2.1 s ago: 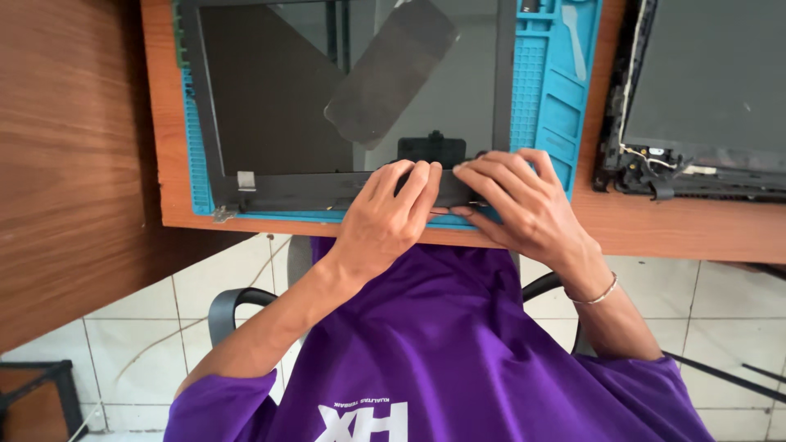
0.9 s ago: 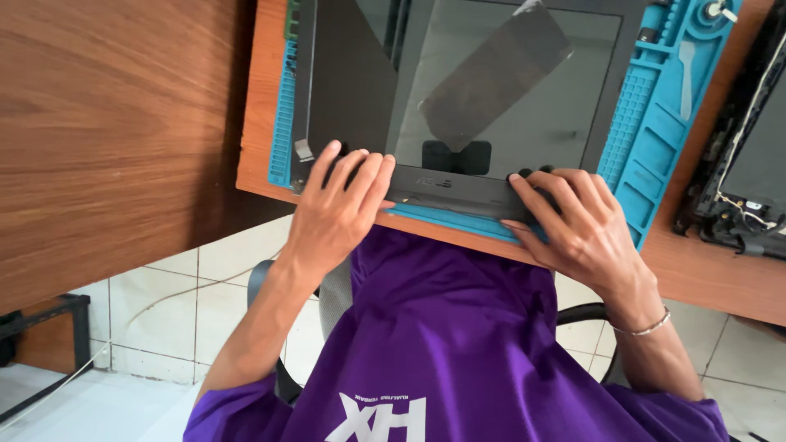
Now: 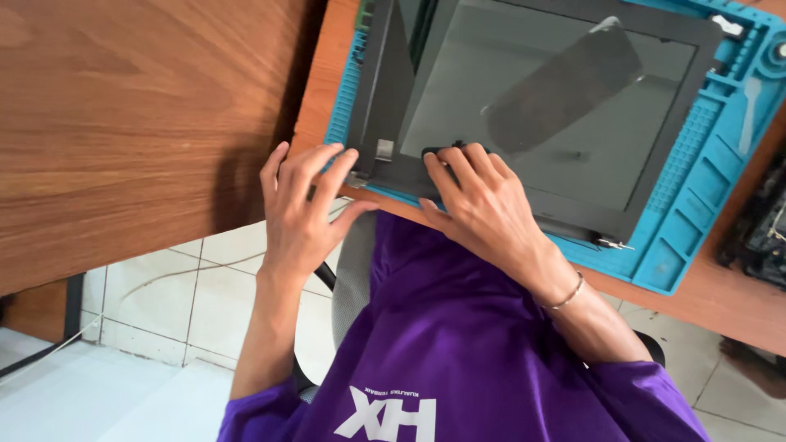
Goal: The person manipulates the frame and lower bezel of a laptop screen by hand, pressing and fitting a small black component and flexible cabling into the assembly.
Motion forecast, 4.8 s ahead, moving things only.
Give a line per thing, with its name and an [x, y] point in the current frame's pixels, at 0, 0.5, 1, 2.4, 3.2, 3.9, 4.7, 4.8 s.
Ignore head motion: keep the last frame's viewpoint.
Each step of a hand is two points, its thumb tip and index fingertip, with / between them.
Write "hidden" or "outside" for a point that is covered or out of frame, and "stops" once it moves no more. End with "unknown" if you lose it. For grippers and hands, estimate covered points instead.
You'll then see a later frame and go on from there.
laptop screen assembly with black bezel: [531, 108] [531, 108] [529, 99] [532, 91] [522, 84] [527, 83] [534, 86] [535, 87]
left hand: [374, 200]/[351, 155] [352, 183]/[347, 148] [352, 182]/[348, 146] [348, 183]/[365, 140] [356, 186]/[377, 113] [346, 187]/[387, 101] stops
right hand: [426, 202]/[432, 155] [410, 192]/[406, 153] [400, 184]/[404, 155] [359, 193]/[392, 141] [361, 184]/[392, 137] [372, 192]/[387, 137] [373, 198]/[393, 145] [375, 199]/[393, 143]

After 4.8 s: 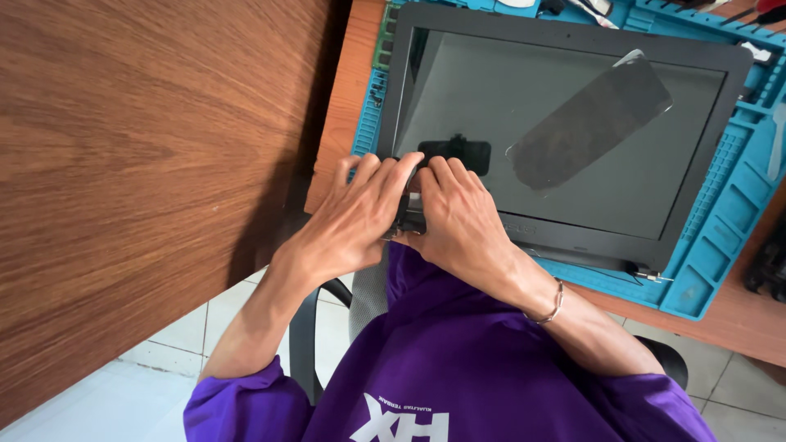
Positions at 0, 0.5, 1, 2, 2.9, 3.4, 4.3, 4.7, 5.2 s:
laptop screen assembly with black bezel: [561, 135] [560, 132] [554, 133] [541, 149] [546, 141] [546, 129] [548, 119] stops
black display cable with silver connector: [415, 201] [416, 203] [413, 209] [413, 208] [414, 219] hidden hidden [396, 215] [397, 215]
left hand: [373, 228]/[416, 151] [390, 231]/[409, 176] [377, 225]/[377, 222] [381, 232]/[374, 225] [385, 233]/[372, 220] [379, 225]/[359, 213] stops
right hand: [398, 241]/[416, 187] [401, 238]/[417, 192] [395, 237]/[408, 194] [406, 235]/[408, 197] [398, 237]/[401, 219] [392, 232]/[379, 217] [383, 231]/[367, 205] [379, 233]/[359, 210] [381, 236]/[354, 202]

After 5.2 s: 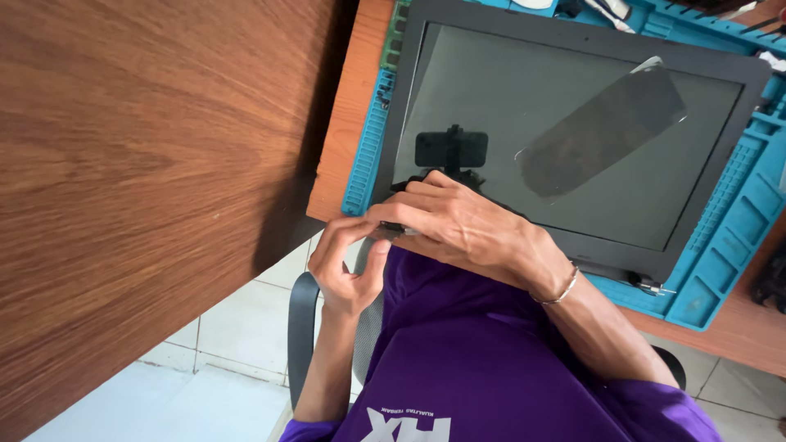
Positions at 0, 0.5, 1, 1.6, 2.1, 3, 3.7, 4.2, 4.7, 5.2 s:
black display cable with silver connector: [410, 230] [411, 230] [412, 230] [416, 219] [419, 211] stops
left hand: [385, 236]/[371, 223] [384, 236]/[373, 223] [387, 234]/[372, 222] [385, 233]/[368, 222] [380, 229]/[375, 215] [410, 253]/[387, 203] [407, 228]/[410, 192] [409, 237]/[421, 192] [411, 230]/[411, 197] [405, 235]/[414, 193]
right hand: [393, 251]/[368, 217] [391, 249]/[363, 218] [393, 247]/[382, 214] [403, 238]/[394, 219] [444, 245]/[434, 182] [425, 238]/[438, 200] [405, 240]/[441, 201] [405, 242]/[440, 198] [403, 239]/[439, 202] [397, 242]/[440, 201]

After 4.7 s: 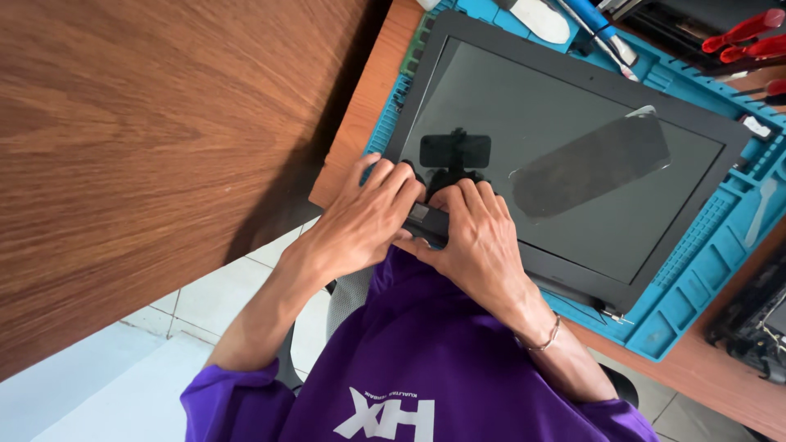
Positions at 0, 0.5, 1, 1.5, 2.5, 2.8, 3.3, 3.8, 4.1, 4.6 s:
laptop screen assembly with black bezel: [562, 160] [561, 162] [560, 160] [563, 162] [564, 173] [553, 175] [557, 178] [550, 164] stops
dark translucent phone-shaped sheet: hidden hidden hidden hidden [622, 176] [611, 177] [515, 159] [472, 148] [465, 152] [465, 155]
left hand: [407, 231]/[412, 200] [401, 235]/[416, 196] [403, 232]/[419, 183] [401, 235]/[419, 183] [399, 189]/[391, 160] [392, 178]/[385, 157] [388, 176]/[380, 150] [380, 174]/[371, 146] [377, 172]/[367, 148] [374, 170]/[367, 149]
right hand: [398, 239]/[438, 208] [392, 242]/[440, 207] [395, 241]/[440, 208] [395, 242]/[427, 203] [572, 223]/[565, 154] [553, 214]/[562, 151] [465, 184]/[503, 127] [427, 169]/[455, 116] [436, 179]/[433, 142] [439, 195]/[442, 123]

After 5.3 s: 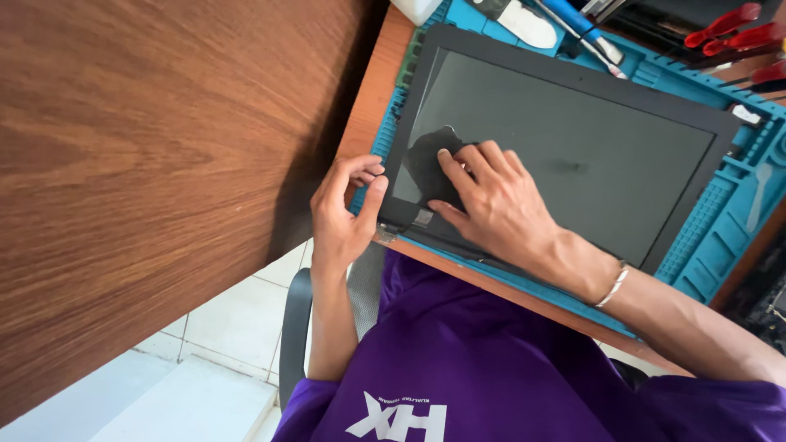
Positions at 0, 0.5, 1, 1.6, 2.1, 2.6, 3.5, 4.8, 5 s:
laptop screen assembly with black bezel: [555, 161] [557, 160] [556, 158] [554, 156] [556, 158] [561, 170] [549, 179] [543, 183] [543, 181]
dark translucent phone-shaped sheet: [467, 179] [465, 184] [462, 187] [459, 192] [461, 192] [464, 194] [460, 200] [466, 192] [466, 191]
black display cable with silver connector: [424, 217] [424, 217] [424, 217] [424, 217] [424, 217] [424, 217] [416, 202] [392, 213] [390, 218]
left hand: [383, 177]/[376, 159] [383, 177]/[377, 159] [382, 176]/[377, 160] [381, 179]/[377, 163] [380, 179]/[378, 163] [389, 199]/[387, 185] [433, 247]/[436, 211] [414, 224]/[406, 206] [420, 230]/[407, 207]
right hand: [437, 206]/[444, 151] [451, 215]/[422, 177] [448, 216]/[412, 189] [458, 219]/[461, 164] [479, 258]/[497, 166] [475, 265]/[495, 226] [469, 272]/[487, 237] [466, 261]/[494, 230] [468, 260]/[496, 229]

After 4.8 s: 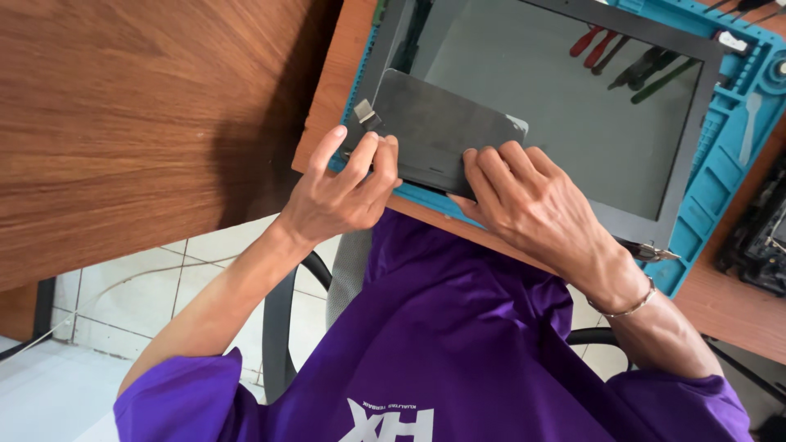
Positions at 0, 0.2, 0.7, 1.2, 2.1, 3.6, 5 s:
laptop screen assembly with black bezel: [531, 98] [531, 95] [532, 101] [546, 104] [552, 107] [558, 100] [550, 95]
dark translucent phone-shaped sheet: [450, 120] [450, 118] [454, 121] [465, 113] [464, 113] [468, 118] [471, 94]
black display cable with silver connector: [365, 112] [362, 111] [396, 102] [396, 102] [396, 102] [410, 102] [407, 74]
left hand: [396, 161]/[386, 141] [402, 165]/[387, 141] [356, 160]/[357, 143] [379, 157]/[370, 133] [380, 157]/[370, 137] [380, 158]/[372, 142] [420, 164]/[358, 88]
right hand: [454, 195]/[482, 159] [455, 193]/[484, 156] [466, 198]/[486, 153] [494, 193]/[508, 142] [441, 188]/[470, 140] [433, 183]/[479, 169] [440, 168]/[453, 109]

